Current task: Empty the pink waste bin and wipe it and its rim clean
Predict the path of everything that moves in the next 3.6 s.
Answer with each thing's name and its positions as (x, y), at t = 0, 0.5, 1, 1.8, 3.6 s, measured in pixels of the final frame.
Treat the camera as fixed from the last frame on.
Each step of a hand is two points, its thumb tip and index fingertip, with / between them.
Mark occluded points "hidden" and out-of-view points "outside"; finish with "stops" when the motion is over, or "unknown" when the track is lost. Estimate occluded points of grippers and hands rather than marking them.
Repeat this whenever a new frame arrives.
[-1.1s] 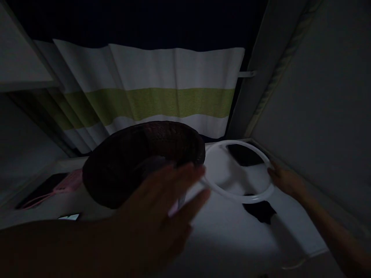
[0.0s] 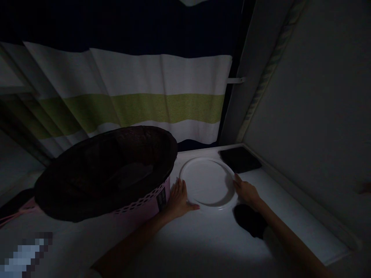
black trash bag: (111, 172) (111, 172) (111, 172) (111, 172) (116, 150)
small dark cloth: (249, 221) (249, 221) (250, 215) (211, 186) (211, 186)
left hand: (199, 209)/(184, 182) (201, 203)/(186, 179) (198, 230)/(199, 203) (83, 244)/(81, 225) (72, 127)/(73, 128)
right hand: (234, 181)/(235, 174) (237, 180)/(237, 175) (253, 208)/(251, 207) (207, 173)/(207, 171) (186, 130)/(183, 132)

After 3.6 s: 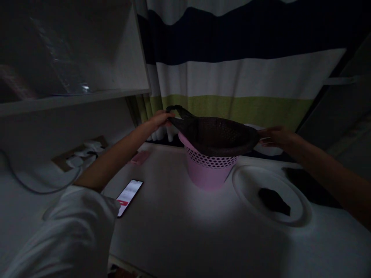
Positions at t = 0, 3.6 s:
black trash bag: (216, 135) (221, 201)
right hand: (260, 132)/(256, 134) (273, 172)/(265, 167)

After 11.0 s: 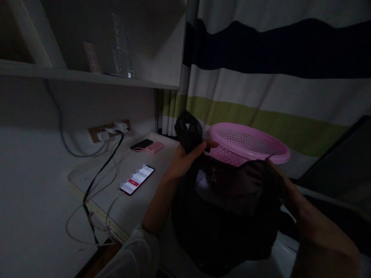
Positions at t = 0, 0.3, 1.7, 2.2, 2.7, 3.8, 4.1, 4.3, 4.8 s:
black trash bag: (226, 212) (224, 202) (226, 197) (221, 203) (220, 204) (222, 208) (220, 206) stops
left hand: (208, 143)/(213, 144) (219, 148)/(218, 135) (213, 155)/(233, 166) (243, 176)/(240, 157) (237, 163)/(240, 158) (233, 185)/(238, 184) (226, 174)/(229, 169) (233, 168)/(229, 164) (233, 162)/(231, 161)

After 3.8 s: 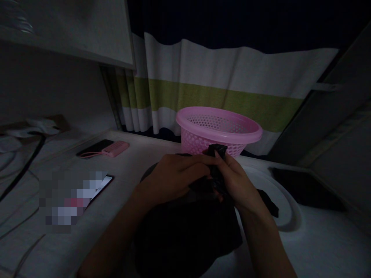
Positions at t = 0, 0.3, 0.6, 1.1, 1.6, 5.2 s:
left hand: (203, 182)/(209, 180) (195, 169)/(198, 161) (201, 158)/(196, 153) (199, 151)/(197, 149) (196, 149)/(197, 157) (165, 180)/(164, 160)
right hand: (211, 152)/(206, 156) (212, 164)/(208, 143) (208, 180)/(208, 143) (211, 176)/(201, 149) (213, 180)/(197, 172) (228, 248)/(216, 214)

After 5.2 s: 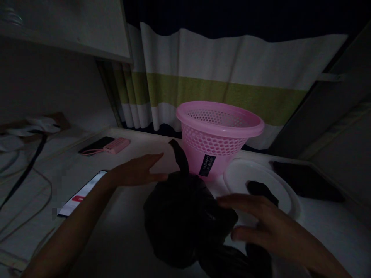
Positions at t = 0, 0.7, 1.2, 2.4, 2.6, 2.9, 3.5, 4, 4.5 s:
left hand: (167, 176)/(165, 155) (181, 236)/(186, 180) (179, 223)/(188, 190) (185, 213)/(193, 190) (186, 216)/(192, 189) (184, 213)/(188, 191) (180, 219)/(186, 183) (183, 219)/(190, 191) (184, 218)/(189, 190)

